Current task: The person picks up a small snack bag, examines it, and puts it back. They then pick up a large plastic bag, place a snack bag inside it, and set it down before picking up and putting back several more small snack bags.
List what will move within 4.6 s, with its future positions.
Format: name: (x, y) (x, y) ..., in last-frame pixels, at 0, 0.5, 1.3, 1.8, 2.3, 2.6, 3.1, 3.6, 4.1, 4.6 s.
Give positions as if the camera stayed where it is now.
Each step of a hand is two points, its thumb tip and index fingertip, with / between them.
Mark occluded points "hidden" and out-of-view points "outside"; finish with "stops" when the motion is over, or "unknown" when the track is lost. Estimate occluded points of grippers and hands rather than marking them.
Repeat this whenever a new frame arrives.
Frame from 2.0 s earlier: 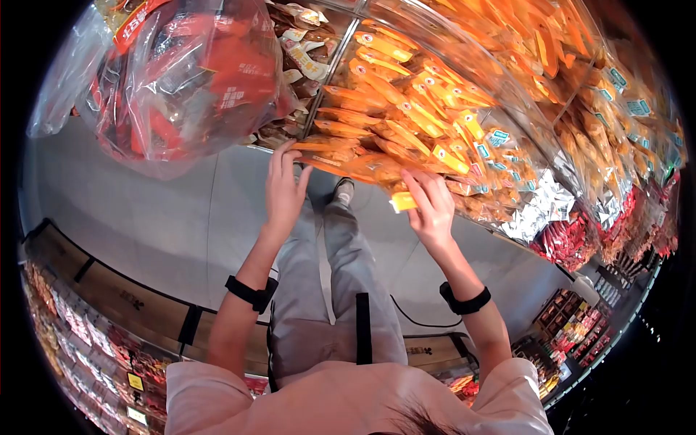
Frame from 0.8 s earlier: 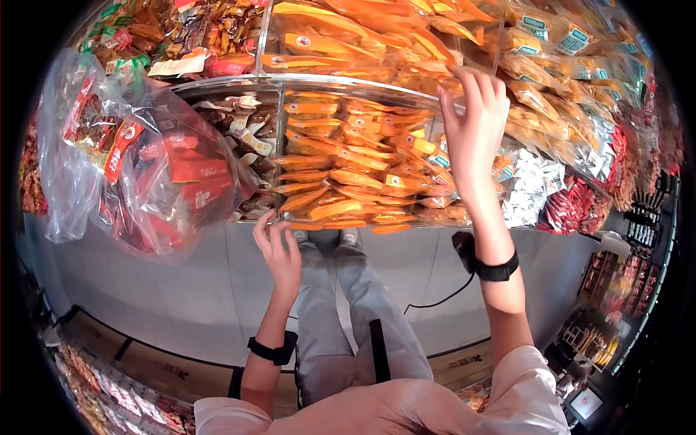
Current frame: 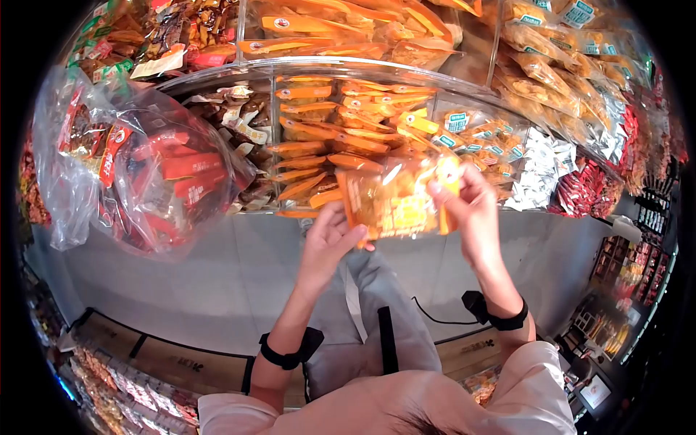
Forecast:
orange snack packet: (398, 198) (411, 255) (388, 194) (398, 189) (380, 192) (383, 190) hidden hidden hidden hidden
orange snack packet: hidden hidden hidden hidden hidden (414, 51) (399, 48) (452, 157) (406, 189) (327, 181)
left hand: (362, 225)/(358, 201) (393, 268)/(392, 255) (369, 212)/(366, 197) (376, 199)/(374, 180) (385, 206)/(384, 197) (380, 216)/(385, 207) (384, 223)/(387, 212) (394, 217)/(362, 175) (329, 222)/(325, 211) (307, 202)/(311, 192)
right hand: (431, 181)/(436, 174) (419, 259)/(416, 245) (413, 193)/(405, 177) (428, 188)/(419, 172) (391, 192)/(385, 180) (393, 195)/(391, 185) (428, 50)/(426, 40) (502, 160)/(502, 150) (410, 209)/(414, 182) (338, 181)/(330, 171)

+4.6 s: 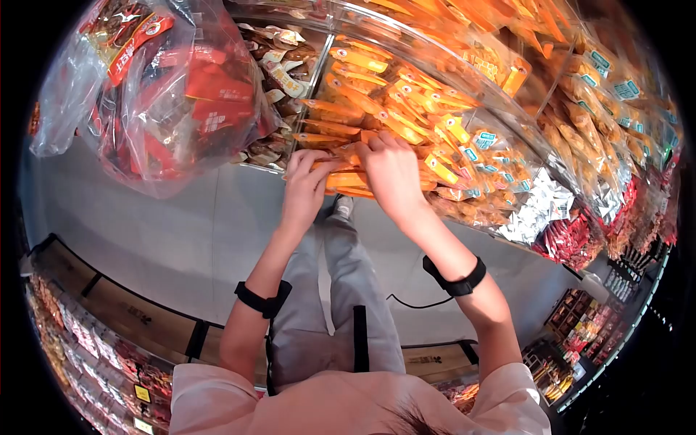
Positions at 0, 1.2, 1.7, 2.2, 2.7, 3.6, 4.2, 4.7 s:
orange snack packet: (495, 65) (495, 63) (540, 146) (453, 147) (386, 128) (348, 131) (345, 127) hidden
left hand: (327, 170)/(335, 161) (288, 172)/(292, 158) (358, 187)/(347, 151) (325, 154)/(329, 146) (328, 143)/(327, 128) (323, 152)/(324, 142) (298, 144)/(299, 129) (294, 143)/(299, 131)
right hand: (370, 158)/(364, 146) (522, 62)/(547, 53) (588, 179)/(594, 171) (458, 172)/(472, 152) (398, 149)/(411, 128) (364, 138)/(362, 124) (376, 125)/(379, 110) (352, 91)/(357, 91)

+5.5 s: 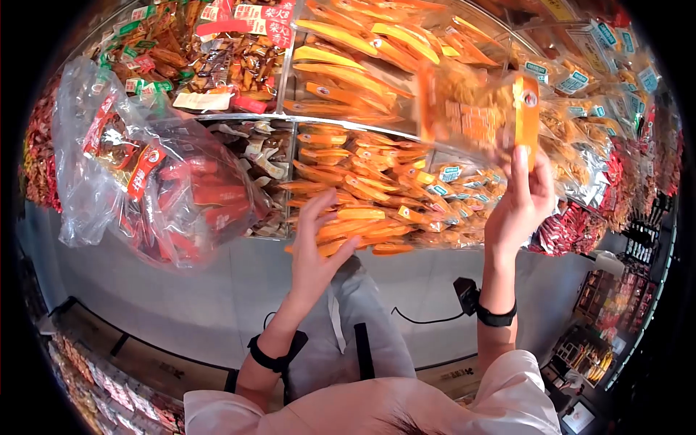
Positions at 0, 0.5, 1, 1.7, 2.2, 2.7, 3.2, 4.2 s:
orange snack packet: (478, 109) (410, 248) (374, 178) (331, 182) hidden hidden hidden hidden
orange snack packet: hidden hidden hidden hidden hidden (457, 113) (395, 239) (348, 160)
left hand: (354, 229)/(338, 195) (379, 250)/(377, 235) (322, 196)/(324, 188) (318, 196)/(318, 187) (311, 196)/(309, 183) (327, 216)/(324, 197) (369, 248)/(368, 230) (329, 185)/(311, 170)
right hand: (521, 146)/(515, 143) (424, 252)/(423, 242) (390, 189)/(396, 170) (347, 192)/(344, 180) (378, 144)/(383, 129) (505, 128)/(505, 120) (413, 236)/(411, 222) (369, 172)/(361, 159)

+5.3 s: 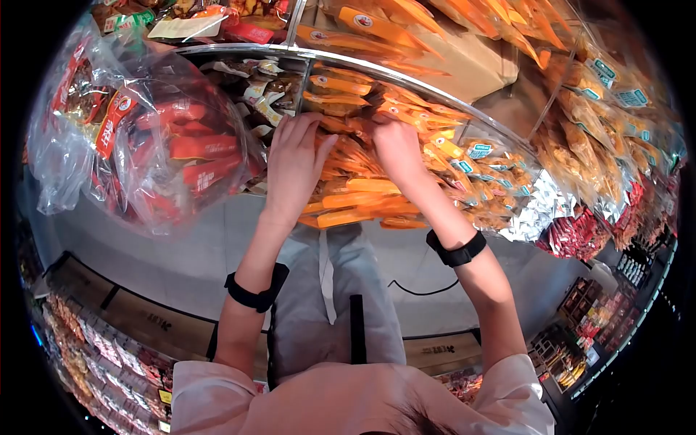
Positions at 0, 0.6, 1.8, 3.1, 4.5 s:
orange snack packet: (386, 33) (386, 33) (437, 207) (416, 116) hidden
left hand: (333, 135)/(317, 121) (278, 150)/(282, 134) (379, 203)/(380, 192) (346, 119)/(344, 108) (352, 154)/(357, 137)
right hand: (372, 133)/(369, 128) (413, 30)/(438, 0) (459, 223)/(463, 205) (440, 134)/(444, 127) (530, 71)/(534, 78)

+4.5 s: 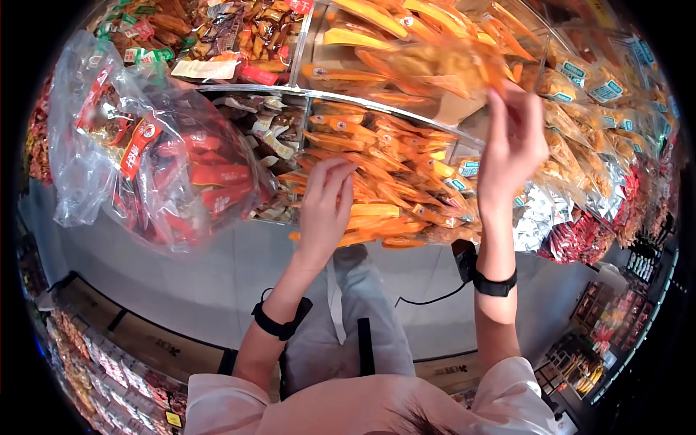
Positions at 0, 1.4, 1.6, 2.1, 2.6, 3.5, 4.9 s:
orange snack packet: (448, 67) (418, 144) (388, 144) (400, 144) (349, 121) (339, 117) hidden
left hand: (350, 178)/(353, 163) (367, 138)/(357, 129) (362, 143)/(353, 135) (354, 130)/(349, 119) (351, 134)/(344, 133) (343, 139)/(341, 131) (326, 166)/(328, 153)
right hand: (492, 88)/(496, 94) (442, 164)/(447, 150) (420, 161)/(418, 145) (432, 171)/(426, 144) (362, 132)/(358, 110) (352, 128)/(348, 113) (416, 98)/(419, 89)

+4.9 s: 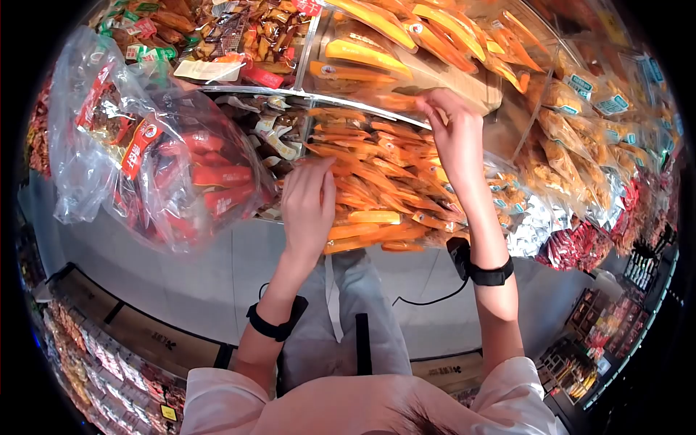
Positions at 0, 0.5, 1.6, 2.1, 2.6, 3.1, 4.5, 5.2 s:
orange snack packet: (375, 96) (434, 176) (402, 143) (412, 150) (391, 140) (374, 135) (346, 124) hidden
left hand: (329, 171)/(332, 158) (388, 208)/(380, 163) (357, 155)/(354, 140) (360, 152)/(353, 130) (360, 153)/(353, 134) (352, 153)/(346, 138) (324, 131)/(324, 127) (327, 121)/(326, 115)
right hand: (422, 106)/(426, 97) (493, 198)/(491, 190) (423, 162)/(420, 136) (440, 179)/(438, 154) (425, 164)/(409, 136) (409, 161)/(391, 132) (369, 136)/(362, 131) (420, 181)/(415, 172)

